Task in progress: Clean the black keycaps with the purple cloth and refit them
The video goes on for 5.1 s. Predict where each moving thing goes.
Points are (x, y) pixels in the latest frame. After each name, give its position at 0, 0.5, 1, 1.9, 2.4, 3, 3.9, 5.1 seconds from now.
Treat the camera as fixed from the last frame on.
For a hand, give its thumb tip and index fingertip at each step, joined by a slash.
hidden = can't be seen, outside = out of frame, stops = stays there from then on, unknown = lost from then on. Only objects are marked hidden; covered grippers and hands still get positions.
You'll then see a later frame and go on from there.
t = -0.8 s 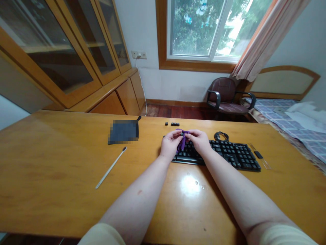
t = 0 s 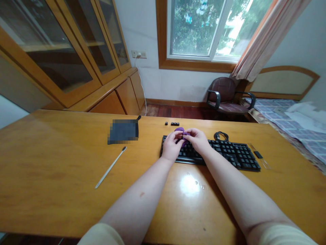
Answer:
purple cloth: (181, 133) (183, 135) (195, 143) (193, 143) hidden hidden (197, 129) (196, 141)
black keycap: (178, 124) (178, 124) (178, 124) (178, 124) (178, 124) (178, 124) (178, 125) (181, 134)
left hand: (184, 140)/(182, 133) (185, 140)/(182, 134) (181, 137)/(179, 131) (175, 132)/(176, 128) (176, 133)/(177, 130) (176, 133)/(177, 130) (174, 132)/(176, 130) (182, 134)/(182, 131)
right hand: (183, 136)/(184, 134) (184, 134)/(185, 133) (195, 128)/(195, 125) (188, 136)/(187, 134) (185, 138)/(184, 137) (185, 141)/(183, 141) (179, 125)/(179, 123) (198, 135)/(196, 136)

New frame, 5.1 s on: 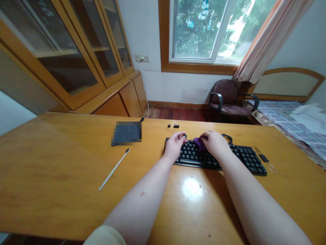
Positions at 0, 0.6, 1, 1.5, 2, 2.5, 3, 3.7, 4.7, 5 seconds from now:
purple cloth: (200, 144) (188, 140) (187, 140) (189, 141) (189, 141) (190, 141) (188, 143) (187, 142) (188, 141) (187, 146)
left hand: (185, 137)/(185, 133) (185, 136)/(184, 136) (184, 137)/(184, 136) (186, 139)/(187, 137) (187, 140)/(186, 136) (185, 139)/(187, 132) (186, 139)/(187, 134) (186, 139)/(185, 135) (187, 142)/(186, 137) (187, 144)/(188, 139)
right hand: (201, 137)/(200, 138) (192, 138)/(189, 136) (188, 142)/(185, 134) (190, 140)/(189, 139) (191, 139)/(190, 139) (190, 138)/(190, 137) (190, 138)/(189, 137) (189, 141)/(187, 137) (189, 140)/(189, 138) (187, 142)/(190, 142)

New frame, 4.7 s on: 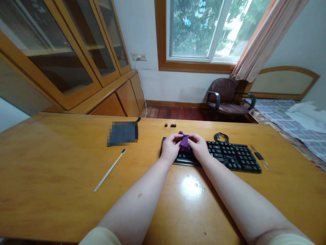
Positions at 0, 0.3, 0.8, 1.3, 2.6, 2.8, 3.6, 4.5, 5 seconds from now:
left hand: (184, 141)/(183, 136) (183, 143)/(184, 139) (184, 142)/(184, 137) (181, 138)/(181, 132) (172, 134)/(175, 133) (172, 134)/(175, 133) (172, 134)/(175, 132) (169, 133)/(171, 132) (165, 132)/(166, 132)

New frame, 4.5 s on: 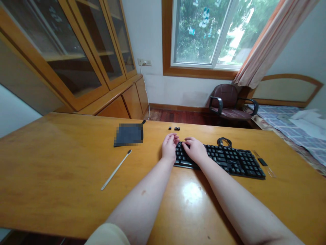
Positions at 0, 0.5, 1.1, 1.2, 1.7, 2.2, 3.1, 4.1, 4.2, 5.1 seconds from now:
purple cloth: hidden hidden hidden hidden (188, 134) (190, 147) (181, 136) stops
black keycap: (178, 129) (178, 129) (180, 131) (179, 131) (178, 132) (179, 136) stops
left hand: (173, 136)/(175, 135) (169, 135)/(170, 135) (160, 134)/(161, 133) (162, 134)/(164, 133) (179, 137)/(177, 131) (181, 137)/(180, 134) (180, 137)/(177, 133) (181, 139)/(178, 133) stops
right hand: (184, 142)/(183, 144) (180, 127)/(178, 125) (181, 132)/(180, 130) (180, 133)/(179, 131) (181, 134)/(180, 131) (182, 136)/(181, 134) (185, 133)/(180, 132) (182, 136)/(181, 134) stops

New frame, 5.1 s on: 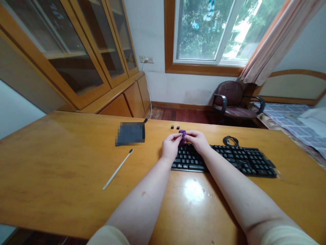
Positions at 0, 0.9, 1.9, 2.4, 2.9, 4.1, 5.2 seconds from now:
purple cloth: (183, 136) (184, 137) (187, 138) (189, 141) (188, 139) (189, 142) hidden
black keycap: (182, 135) (182, 134) (184, 137) (183, 134) (180, 138) (181, 145) hidden
left hand: (182, 137)/(182, 134) (183, 138)/(182, 132) (184, 140)/(183, 136) (181, 137)/(181, 132) (177, 136)/(180, 132) stops
right hand: (184, 136)/(183, 135) (186, 133)/(184, 133) (186, 132)/(192, 134) (186, 136)/(184, 132) (182, 140)/(180, 137) (187, 146)/(186, 145) (177, 132)/(178, 125)

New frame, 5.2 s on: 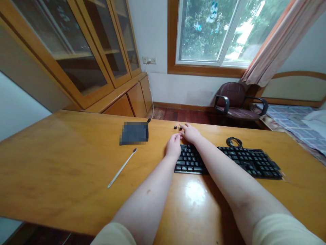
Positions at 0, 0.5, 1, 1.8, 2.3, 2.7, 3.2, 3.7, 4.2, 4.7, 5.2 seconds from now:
black keycap: (181, 128) (188, 129) (189, 138) (187, 136) (189, 136) (189, 136) (189, 135) (188, 136) (189, 137) (190, 137) (188, 139)
left hand: (178, 135)/(181, 135) (183, 136)/(183, 133) (188, 141)/(191, 136) (186, 138)/(186, 135) stops
right hand: (180, 132)/(181, 125) (187, 129)/(186, 127) (191, 135)/(190, 133) (195, 136)/(191, 133) (190, 140)/(190, 136) (189, 140)/(189, 136) (192, 137)/(190, 135) (192, 137)/(190, 134) (191, 139)/(190, 137) (191, 138)/(190, 137) (189, 140)/(188, 135)

